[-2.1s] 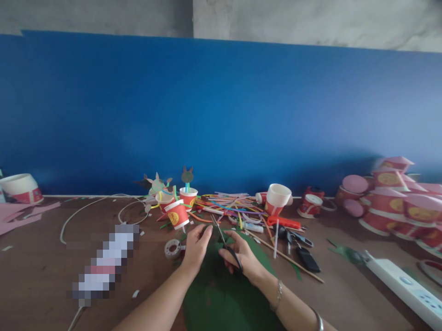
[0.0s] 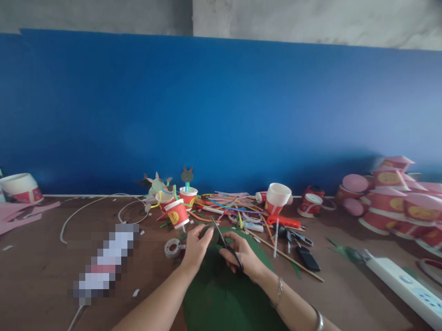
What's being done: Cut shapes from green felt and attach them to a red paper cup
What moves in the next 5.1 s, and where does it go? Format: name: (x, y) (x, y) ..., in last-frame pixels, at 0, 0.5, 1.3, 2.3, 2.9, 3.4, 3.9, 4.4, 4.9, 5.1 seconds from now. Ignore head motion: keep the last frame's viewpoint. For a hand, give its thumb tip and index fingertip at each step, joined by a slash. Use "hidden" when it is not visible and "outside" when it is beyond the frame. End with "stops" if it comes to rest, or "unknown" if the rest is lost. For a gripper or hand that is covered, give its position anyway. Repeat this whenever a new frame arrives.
black-handled scissors: (225, 244) (236, 237) (241, 235) (240, 238) (227, 244) stops
small green felt piece: (211, 232) (210, 232) (211, 238) (224, 234) (216, 228) stops
left hand: (213, 228)/(213, 237) (211, 227)/(212, 228) (225, 261)/(222, 253) (222, 232)/(220, 237) (211, 225)/(209, 239) stops
right hand: (218, 250)/(220, 241) (227, 235)/(229, 231) (230, 233)/(234, 232) (227, 237)/(231, 232) (219, 248)/(218, 250) (218, 249)/(218, 249) (218, 248)/(221, 250) stops

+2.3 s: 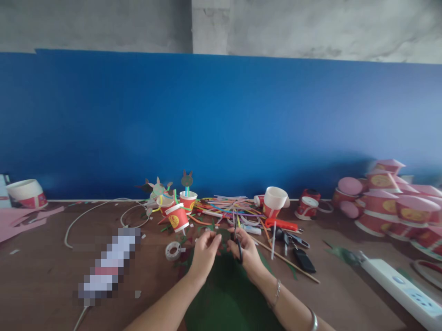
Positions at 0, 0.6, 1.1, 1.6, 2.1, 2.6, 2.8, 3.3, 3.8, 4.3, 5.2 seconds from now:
black-handled scissors: (238, 240) (225, 246) stops
small green felt piece: (222, 236) (215, 231) stops
left hand: (220, 235)/(219, 240) (210, 228)/(208, 242) (211, 229)/(209, 243) (211, 229)/(209, 244) (212, 228)/(210, 241) (212, 229)/(209, 243) stops
right hand: (225, 240)/(230, 234) (218, 251)/(217, 252) (217, 251)/(217, 252) (217, 250)/(220, 253) (216, 250)/(221, 254) (216, 250)/(220, 253) (216, 250)/(221, 254) (216, 250)/(221, 253) (216, 251)/(222, 254) stops

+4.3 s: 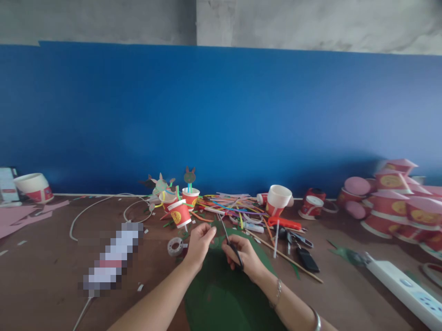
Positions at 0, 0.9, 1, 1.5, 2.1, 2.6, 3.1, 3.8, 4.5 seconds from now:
black-handled scissors: (229, 243) (229, 242) (229, 242) (228, 243) (235, 236) (238, 236) (228, 243) stops
small green felt piece: (218, 228) (218, 229) (218, 229) (217, 230) (225, 241) (225, 233) (214, 221) (217, 227) (217, 228)
left hand: (216, 227)/(212, 237) (216, 229)/(209, 237) (216, 229)/(209, 237) (216, 230)/(209, 237) (227, 244)/(221, 251) (224, 235)/(221, 239) (213, 223)/(209, 232) (217, 229)/(214, 238) (217, 229)/(213, 238)
right hand: (220, 247)/(224, 251) (221, 249)/(226, 253) (221, 249)/(225, 252) (221, 250)/(225, 253) (227, 238)/(231, 242) (230, 235)/(232, 239) (219, 249)/(221, 251) (219, 250)/(222, 254) (219, 251)/(223, 255)

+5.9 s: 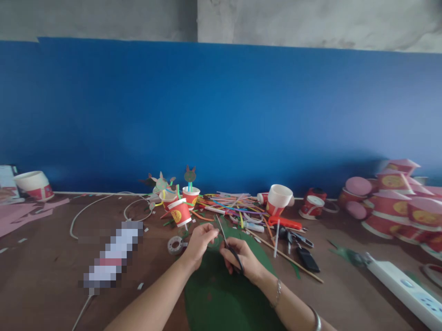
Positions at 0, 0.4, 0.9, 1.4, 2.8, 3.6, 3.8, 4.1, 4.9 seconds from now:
black-handled scissors: (227, 244) (227, 244) (227, 244) (227, 244) (226, 245) (226, 245) (226, 246) (226, 248) (238, 241)
right hand: (218, 251)/(223, 255) (218, 250)/(223, 255) (218, 250)/(222, 253) (218, 249)/(223, 254) (217, 250)/(222, 254) (219, 251)/(223, 257) (219, 252)/(223, 257) (219, 253)/(222, 258) (227, 241)/(229, 233)

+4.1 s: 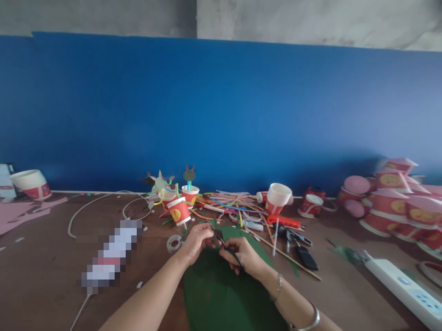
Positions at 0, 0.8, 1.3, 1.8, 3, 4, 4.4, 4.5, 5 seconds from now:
black-handled scissors: (225, 246) (237, 239) (242, 234) (240, 234) (227, 241) stops
small green felt piece: (215, 232) (222, 232) (218, 234) (225, 234) (218, 222) stops
left hand: (216, 233)/(212, 238) (222, 234)/(217, 240) (223, 235)/(222, 232) (225, 235)/(222, 238) (219, 227)/(213, 234) stops
right hand: (218, 252)/(221, 256) (226, 240)/(229, 231) (234, 235)/(236, 226) (230, 237)/(232, 229) (219, 246)/(220, 247) (218, 247)/(223, 250) stops

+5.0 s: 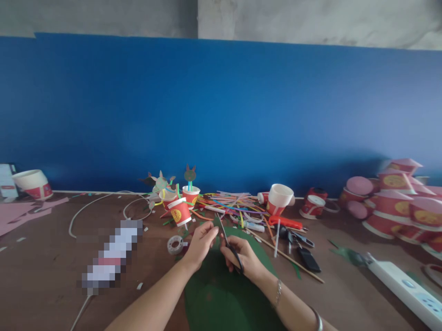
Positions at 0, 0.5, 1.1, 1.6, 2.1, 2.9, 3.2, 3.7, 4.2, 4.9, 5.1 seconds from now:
black-handled scissors: (228, 243) (228, 242) (227, 242) (228, 243) (228, 243) (231, 239) (235, 236) (235, 236) (227, 243) stops
small green felt piece: (219, 225) (219, 226) (219, 228) (219, 228) (219, 229) (222, 232) (226, 240) (224, 232) (216, 224) stops
left hand: (219, 228)/(216, 238) (220, 229)/(214, 239) (220, 232)/(215, 240) (219, 230)/(214, 239) (219, 231)/(216, 241) (222, 233)/(215, 243) (228, 242)/(223, 251) (224, 234)/(220, 239) (218, 227)/(212, 235) stops
right hand: (218, 249)/(224, 254) (218, 250)/(225, 254) (218, 250)/(223, 253) (219, 251)/(223, 253) (218, 251)/(224, 254) (223, 241)/(225, 245) (226, 239)/(231, 243) (227, 237)/(230, 241) (220, 250)/(222, 253) stops

